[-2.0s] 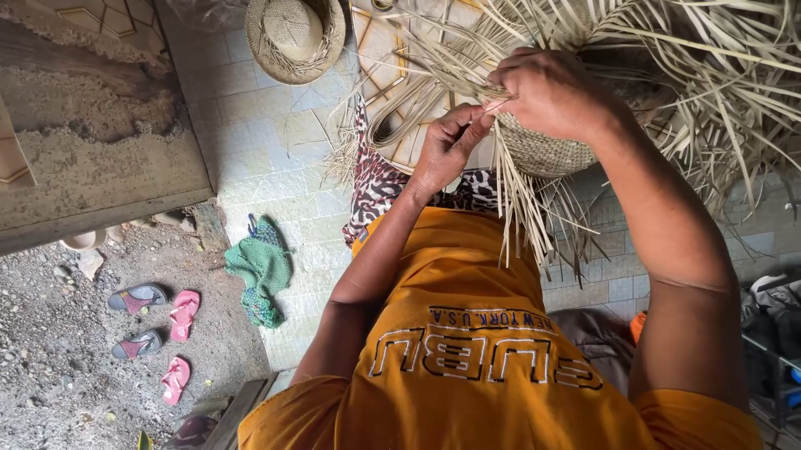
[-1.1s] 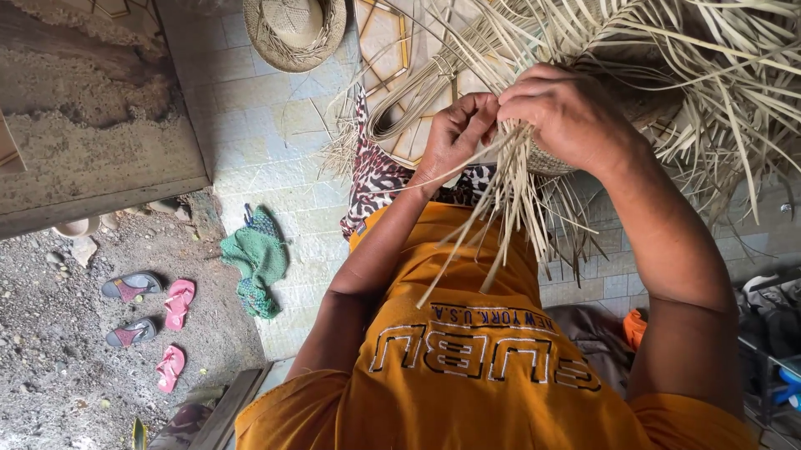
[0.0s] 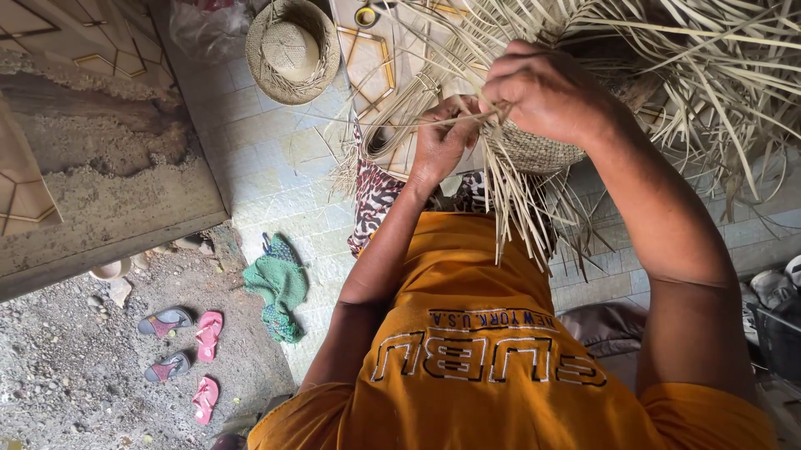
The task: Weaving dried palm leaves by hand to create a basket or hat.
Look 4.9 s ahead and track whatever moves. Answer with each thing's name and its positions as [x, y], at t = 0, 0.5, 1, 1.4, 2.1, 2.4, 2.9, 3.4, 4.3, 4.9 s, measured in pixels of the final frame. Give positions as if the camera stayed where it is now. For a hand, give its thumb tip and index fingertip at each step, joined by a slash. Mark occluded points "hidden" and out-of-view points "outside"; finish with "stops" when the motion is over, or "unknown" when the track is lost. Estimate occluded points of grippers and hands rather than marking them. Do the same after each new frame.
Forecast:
partly woven palm hat on wooden form: [561, 87] [566, 87] [568, 89] [571, 87] [574, 88] [574, 87] [577, 89] [579, 91] [587, 88] [580, 87]
left hand: [477, 118]/[479, 119] [487, 115]/[494, 104] [496, 110]/[487, 134] [488, 109]/[492, 117] [503, 99]/[507, 99] [505, 102]/[508, 96] [511, 97]/[518, 95] [512, 101]/[499, 115] [517, 89]/[516, 97] [522, 89]/[524, 80]
right hand: [505, 103]/[497, 110] [489, 97]/[498, 79] [511, 77]/[500, 90] [506, 96]/[508, 97] [520, 86]/[513, 94] [515, 82]/[523, 83] [515, 79]/[522, 75] [516, 74]/[532, 78] [534, 83]/[529, 86] [535, 70]/[539, 67]

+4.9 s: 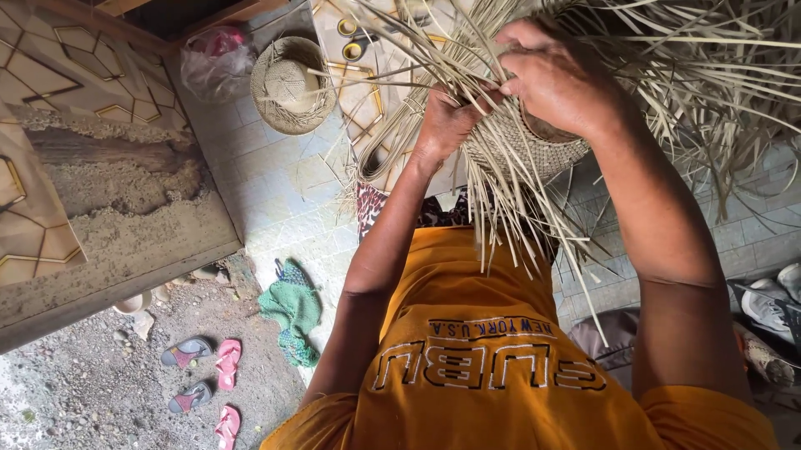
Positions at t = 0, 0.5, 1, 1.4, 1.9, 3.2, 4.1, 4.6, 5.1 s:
left hand: [499, 100]/[501, 91] [498, 94]/[473, 104] [493, 95]/[499, 92] [505, 89]/[508, 83] [510, 93]/[513, 76] [512, 94]/[513, 90] [507, 91]/[508, 87] [511, 92]/[505, 102] [504, 93]/[500, 103]
right hand: [513, 80]/[516, 77] [498, 65]/[512, 66] [504, 65]/[513, 71] [563, 70]/[549, 76] [546, 76]/[525, 71] [562, 96]/[549, 81] [543, 89]/[563, 91] [503, 17]/[490, 1] outside

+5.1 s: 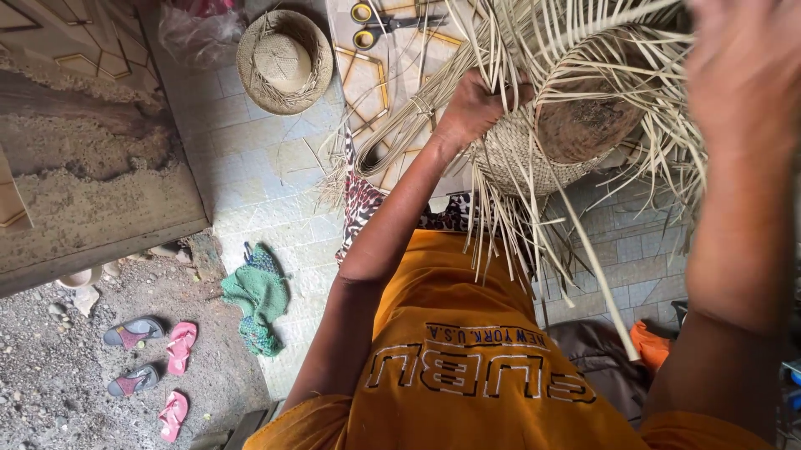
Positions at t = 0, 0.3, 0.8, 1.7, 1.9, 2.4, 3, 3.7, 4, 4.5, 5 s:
partly woven palm hat on wooden form: [576, 106] [580, 103] [578, 105] [578, 111] [575, 110] [583, 107] [572, 99] [570, 85] [578, 89] [577, 86] [584, 99]
left hand: [527, 97]/[520, 107] [530, 96]/[516, 105] [501, 112]/[504, 90] [486, 83]/[502, 112] [477, 95]/[503, 114] [473, 71]/[474, 87] [482, 126]/[465, 119] [516, 112]/[505, 122] [526, 99]/[515, 113] [522, 96]/[506, 112] [530, 104]/[510, 128]
right hand: outside [618, 29]/[738, 1] [496, 222]/[475, 164] [530, 137]/[527, 112] [531, 67]/[533, 91] [451, 244]/[454, 225] [583, 127]/[609, 104] [602, 82]/[592, 81] [609, 86]/[593, 86] [594, 91]/[605, 87] [533, 79]/[537, 71]

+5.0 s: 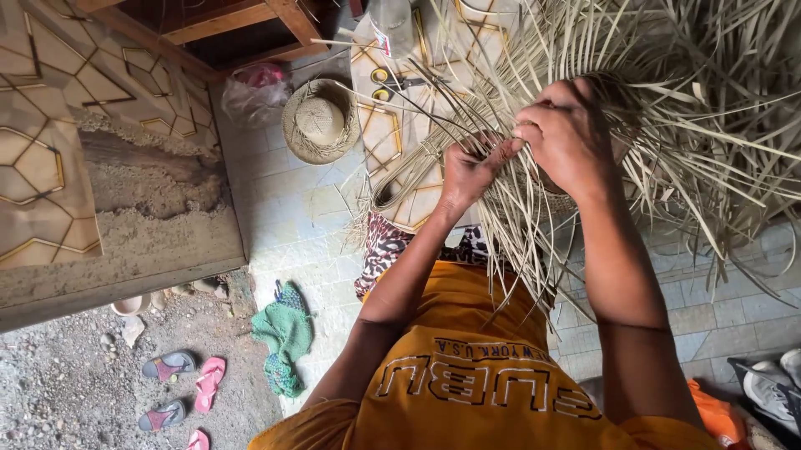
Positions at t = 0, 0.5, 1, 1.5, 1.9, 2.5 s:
left hand: [515, 144]/[501, 165] [517, 148]/[496, 172] [472, 131]/[465, 149] [379, 207]/[375, 201] [387, 206]/[379, 203] [387, 206]/[386, 206]
right hand: [521, 127]/[524, 120] [527, 90]/[533, 89] [450, 226]/[445, 213] [442, 248]/[444, 222] stops

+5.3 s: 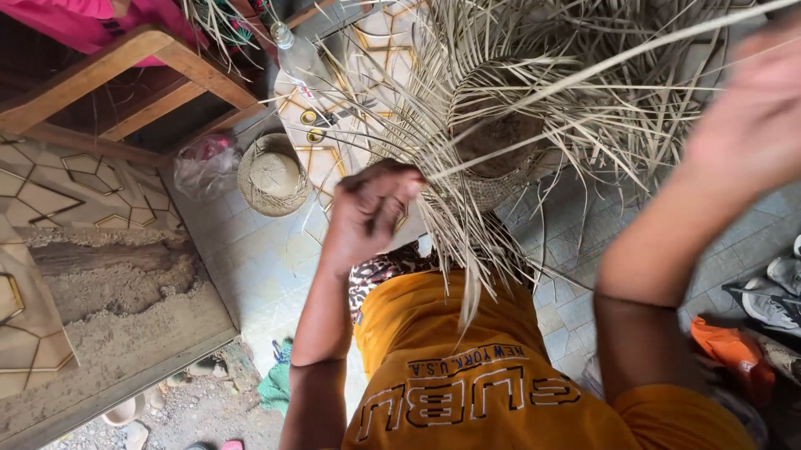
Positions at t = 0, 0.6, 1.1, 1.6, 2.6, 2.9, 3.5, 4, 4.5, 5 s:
partly woven palm hat on wooden form: [497, 135] [497, 135] [497, 135] [484, 143] [471, 142] [472, 142] [472, 144] [474, 144] [476, 146] [480, 140]
single dried palm strip: [588, 75] [525, 71] [433, 134] [408, 171] [413, 158] [413, 157] [417, 151] hidden hidden hidden
left hand: [408, 186]/[421, 180] [323, 156]/[327, 163] [399, 157]/[403, 160] [377, 201]/[383, 200] [406, 175]/[409, 172] [406, 171]/[409, 165] [406, 169]/[410, 168] [410, 172]/[412, 166] [403, 175]/[407, 162] [408, 169]/[411, 162]

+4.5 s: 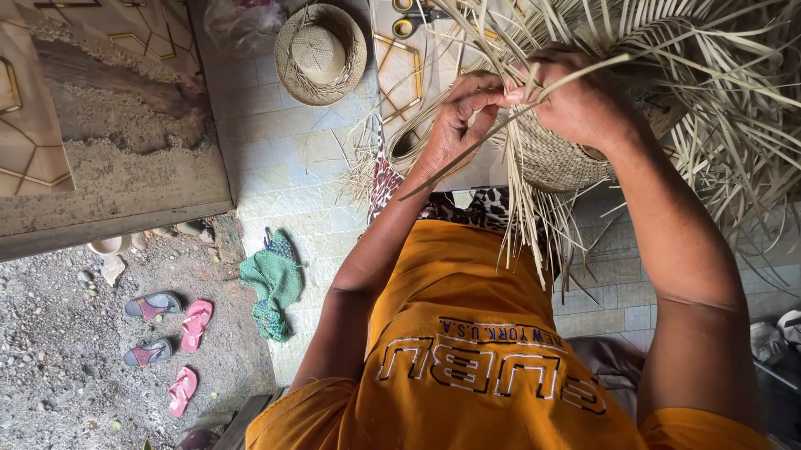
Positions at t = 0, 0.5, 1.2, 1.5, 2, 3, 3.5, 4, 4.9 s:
left hand: [494, 112]/[510, 99] [508, 108]/[513, 99] [509, 107]/[517, 101] [523, 105]/[522, 104] [521, 101]/[529, 95] [525, 93]/[530, 99] [532, 93]/[540, 95] [537, 91]/[535, 101] [551, 87]/[543, 82]
right hand: [529, 94]/[530, 91] [517, 91]/[521, 97] [532, 86]/[531, 88] [541, 82]/[523, 85] [537, 94]/[534, 95] [539, 84]/[544, 84] [549, 80]/[548, 73] [547, 81]/[555, 75] [562, 59]/[557, 57]

